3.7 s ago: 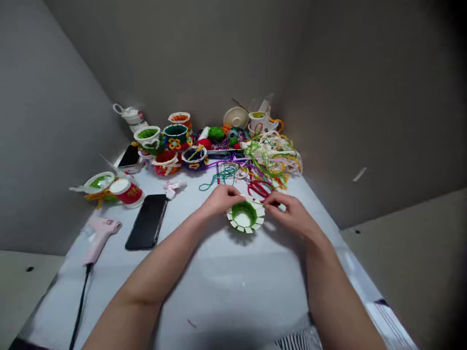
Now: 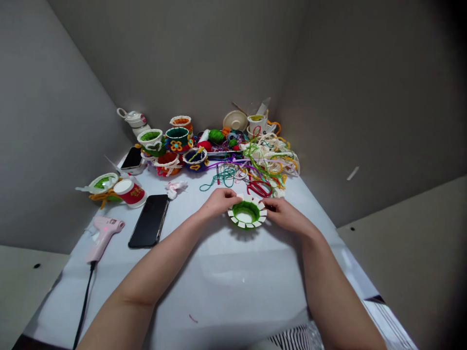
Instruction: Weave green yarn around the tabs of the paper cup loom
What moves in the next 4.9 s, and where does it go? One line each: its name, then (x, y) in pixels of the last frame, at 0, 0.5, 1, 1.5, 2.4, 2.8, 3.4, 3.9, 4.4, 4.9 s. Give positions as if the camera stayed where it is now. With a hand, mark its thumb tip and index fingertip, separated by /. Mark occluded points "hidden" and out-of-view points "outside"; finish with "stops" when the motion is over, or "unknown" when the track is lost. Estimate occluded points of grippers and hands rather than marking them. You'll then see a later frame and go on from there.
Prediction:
paper cup loom woven with green yarn: (247, 213) (244, 211) (258, 215) (254, 214) (248, 212) (247, 212) (247, 213) (250, 215) (243, 213) (242, 212)
left hand: (243, 199)/(237, 202) (247, 196)/(242, 200) (265, 221)/(267, 202) (250, 184)/(249, 177) (252, 199)/(249, 198) (259, 200)/(253, 200) (255, 199)/(250, 200) (255, 200)/(253, 200) (250, 199)/(242, 201) (248, 198)/(240, 200)

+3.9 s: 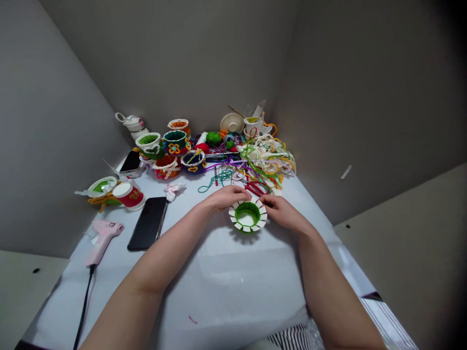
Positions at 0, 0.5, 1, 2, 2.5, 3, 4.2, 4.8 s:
left hand: (252, 200)/(250, 200) (247, 200)/(240, 201) (245, 198)/(238, 200) (246, 198)/(240, 202) (243, 197)/(239, 199) (248, 199)/(245, 200) (246, 196)/(240, 199) (250, 203)/(248, 201)

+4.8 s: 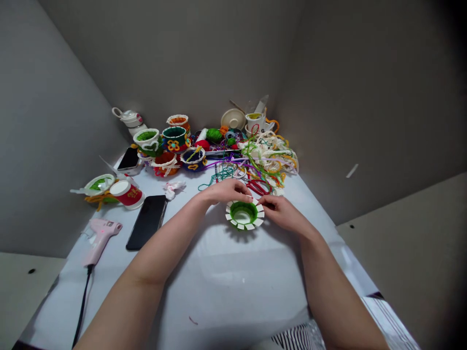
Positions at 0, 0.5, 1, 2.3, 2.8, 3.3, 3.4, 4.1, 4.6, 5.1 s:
left hand: (252, 203)/(249, 200) (253, 200)/(248, 199) (251, 201)/(247, 201) (248, 194)/(244, 198) (250, 189)/(248, 195) (252, 195)/(249, 197) (250, 194)/(247, 197) (250, 194)/(247, 197) (255, 196)/(252, 198) (244, 193)/(237, 199)
right hand: (258, 207)/(256, 211) (264, 202)/(262, 205) (266, 200)/(266, 204) (261, 204)/(258, 208) (261, 203)/(259, 209) (266, 201)/(263, 204) (268, 198)/(267, 201) (272, 207)/(271, 211) (263, 205)/(260, 208) (263, 198)/(262, 200)

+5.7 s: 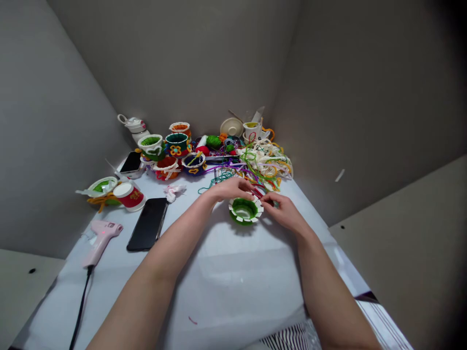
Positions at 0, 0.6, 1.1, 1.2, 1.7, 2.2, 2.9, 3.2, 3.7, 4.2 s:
left hand: (254, 200)/(253, 194) (256, 202)/(250, 203) (255, 202)/(248, 204) (253, 201)/(247, 203) (252, 203)/(249, 203) (247, 200)/(240, 203) (248, 202)/(242, 205) (248, 202)/(241, 205) (248, 202)/(242, 204) (256, 203)/(249, 203)

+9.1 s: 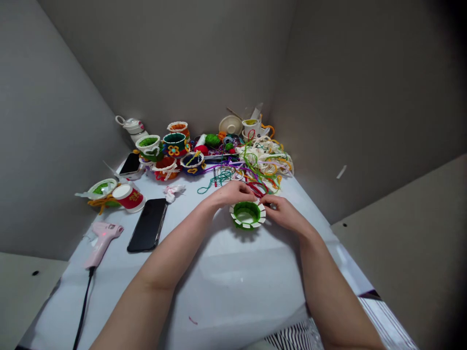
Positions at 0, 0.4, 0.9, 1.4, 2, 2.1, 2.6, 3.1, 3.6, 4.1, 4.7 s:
left hand: (257, 200)/(252, 202) (255, 200)/(248, 204) (247, 198)/(241, 203) (246, 198)/(240, 204) (246, 197)/(242, 202) (249, 196)/(243, 201) (247, 199)/(242, 204) (247, 201)/(241, 204) (241, 199)/(235, 203) (236, 202)/(235, 203) (242, 200)/(233, 204)

